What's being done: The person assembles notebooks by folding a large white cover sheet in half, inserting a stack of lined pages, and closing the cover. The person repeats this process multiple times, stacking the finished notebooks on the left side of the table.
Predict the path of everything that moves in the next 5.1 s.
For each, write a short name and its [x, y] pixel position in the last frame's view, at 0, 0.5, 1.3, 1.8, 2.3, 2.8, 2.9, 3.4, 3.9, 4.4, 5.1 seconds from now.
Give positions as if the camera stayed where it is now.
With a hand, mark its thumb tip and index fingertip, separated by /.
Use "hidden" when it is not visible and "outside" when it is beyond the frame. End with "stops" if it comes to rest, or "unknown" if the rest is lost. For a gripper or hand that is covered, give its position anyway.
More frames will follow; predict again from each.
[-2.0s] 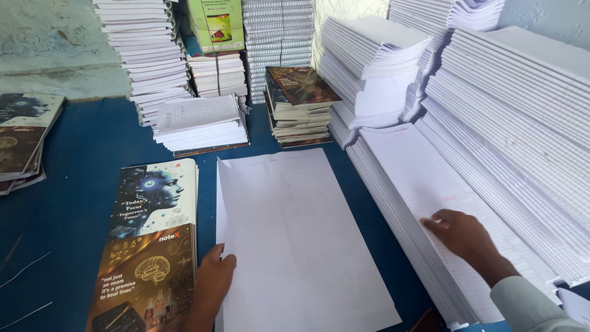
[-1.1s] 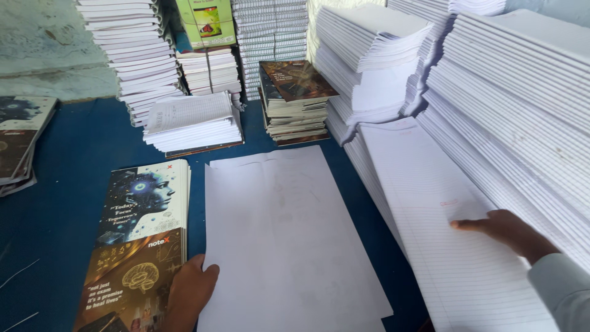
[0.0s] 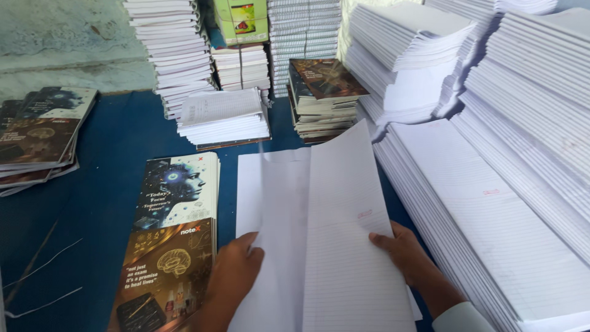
white index sheet: [288, 242] [308, 212] [318, 238] [314, 229] [315, 219] [314, 217] [316, 216] [317, 228] [313, 243] [314, 249] [314, 222]
bundle of lined pages: [350, 235] [346, 239] [358, 233] [357, 224] [360, 212] [363, 209] [366, 208] hidden hidden hidden hidden
left hand: [257, 249]/[254, 232] [309, 255]/[308, 238] [285, 255]/[290, 261] [282, 239]/[286, 248] [275, 227]/[284, 231] [274, 223]/[283, 224] [274, 223]/[284, 224] [272, 228]/[283, 229] [269, 246]/[278, 247] [279, 255]/[277, 251] [267, 215]/[277, 216]
right hand: [372, 235]/[371, 230] [354, 243]/[355, 239] [350, 249]/[352, 248] [349, 242]/[350, 243] [351, 234]/[352, 234] [354, 229]/[350, 237] [363, 220]/[351, 239] [364, 223]/[347, 246] [353, 242]/[342, 259] [342, 249]/[336, 261] [341, 242]/[338, 231]

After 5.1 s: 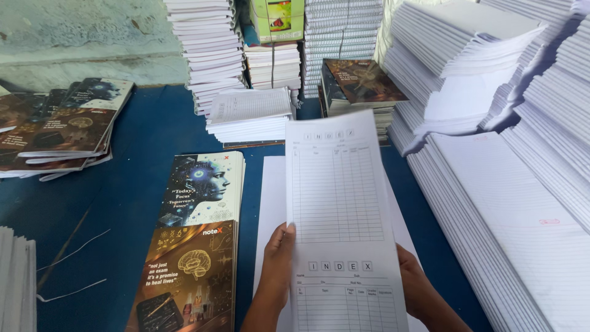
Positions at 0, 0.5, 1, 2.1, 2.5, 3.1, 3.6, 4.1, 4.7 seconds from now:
white index sheet: [341, 238] [346, 223] [348, 224] [346, 222] [347, 224] [352, 215] [355, 213] [373, 210] [353, 243]
left hand: [292, 227]/[302, 227] [293, 218]/[308, 221] [293, 216]/[308, 220] [289, 211]/[305, 212] [290, 211]/[305, 211] [311, 218]/[314, 216] [312, 218]/[319, 218] [310, 222]/[315, 220] [312, 247]/[312, 244]
right hand: [370, 262]/[366, 249] [378, 260]/[375, 245] [380, 259]/[377, 245] [381, 265]/[376, 249] [381, 266]/[374, 247] [385, 263]/[377, 257] [413, 235]/[388, 237] [405, 229]/[402, 228] [379, 242]/[377, 244]

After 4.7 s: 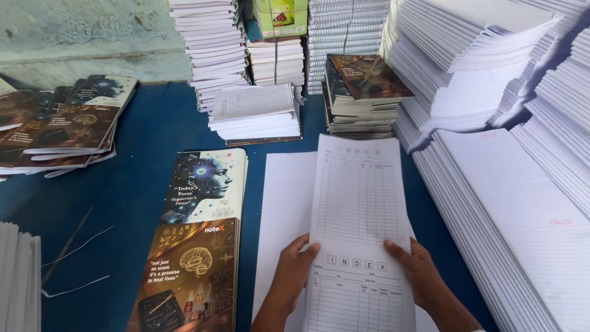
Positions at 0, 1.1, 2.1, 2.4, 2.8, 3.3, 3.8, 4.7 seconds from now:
white index sheet: [360, 242] [360, 259] [355, 263] [353, 265] [355, 262] [363, 259] [367, 260] [395, 278]
printed noteX notebook cover: [195, 227] [195, 227] [195, 227] [195, 227] [195, 227] [200, 231] [211, 232] [364, 244]
left hand: [318, 246]/[318, 242] [331, 283]/[326, 286] [316, 271]/[320, 276] [316, 273]/[319, 275] [284, 260]/[278, 255] [249, 281]/[206, 265] [245, 257]/[241, 261] [354, 299]/[352, 298]
right hand: [387, 241]/[384, 243] [378, 262]/[387, 259] [373, 260]/[380, 260] [373, 268]/[378, 260] [376, 267]/[382, 259] [385, 264]/[390, 256] [389, 262]/[393, 253] [409, 255]/[409, 244]

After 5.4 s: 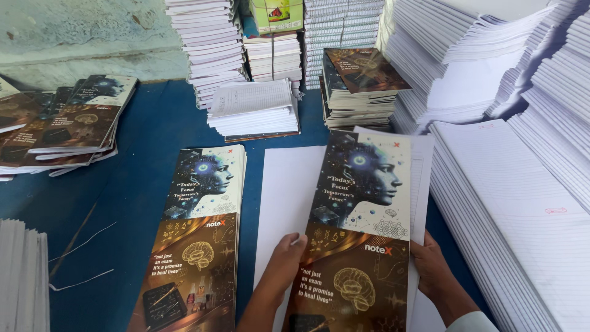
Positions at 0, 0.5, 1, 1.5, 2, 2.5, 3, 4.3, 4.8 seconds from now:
white index sheet: [421, 194] [421, 142] [419, 123] hidden hidden hidden hidden hidden hidden
printed noteX notebook cover: [358, 235] [354, 223] [356, 222] [357, 222] [363, 223] [362, 224] [359, 228] [359, 223] [290, 242]
left hand: [305, 237]/[300, 237] [292, 222]/[308, 228] [292, 219]/[310, 227] [294, 221]/[312, 228] [302, 222]/[318, 234] [313, 225]/[323, 232] [322, 239]/[324, 235] [317, 250]/[315, 230] [231, 273]/[238, 231]
right hand: [400, 238]/[398, 228] [395, 231]/[391, 215] [394, 232]/[388, 217] [397, 232]/[389, 217] [400, 236]/[393, 223] [404, 229]/[393, 228] [407, 221]/[394, 226] [396, 215]/[396, 192] [348, 209]/[343, 187]

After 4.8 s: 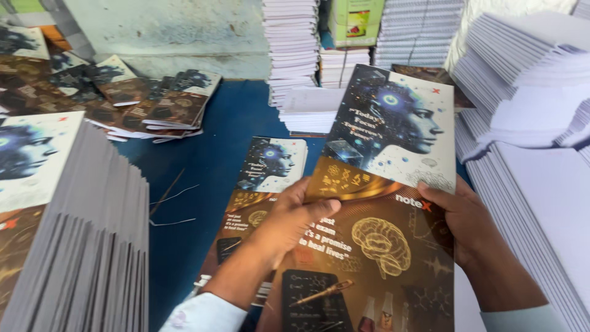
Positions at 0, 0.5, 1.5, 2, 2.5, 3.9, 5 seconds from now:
printed noteX notebook cover: [380, 194] [223, 187] outside outside outside outside [56, 207]
left hand: [338, 205]/[338, 183] [136, 206]/[156, 178] outside outside outside outside [344, 226]/[329, 203]
right hand: [423, 184]/[417, 171] [269, 161]/[268, 143] outside outside outside [67, 249]/[126, 205] [368, 277]/[382, 260]

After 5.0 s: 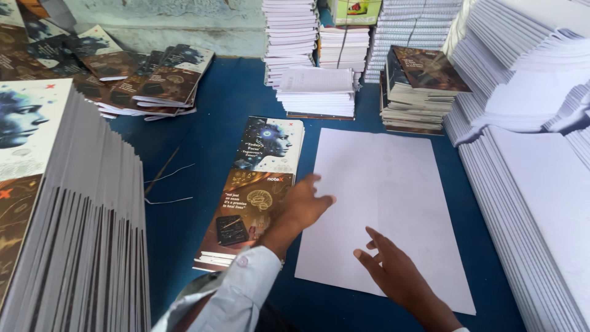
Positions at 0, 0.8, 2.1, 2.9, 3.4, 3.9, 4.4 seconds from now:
white index sheet: [383, 207] [377, 211] [383, 210] [383, 209] [378, 209] [376, 209] [373, 218]
left hand: [332, 200]/[318, 177] [311, 233]/[304, 235] [365, 233]/[350, 234] [348, 213]/[334, 211] [335, 224]/[321, 221] [326, 212]/[319, 203] [323, 221]/[320, 223]
right hand: [356, 250]/[371, 233] [360, 276]/[374, 257] [375, 247]/[366, 252] [380, 247]/[380, 257] [369, 253]/[375, 250] [461, 222]/[473, 218] [541, 240]/[560, 233]

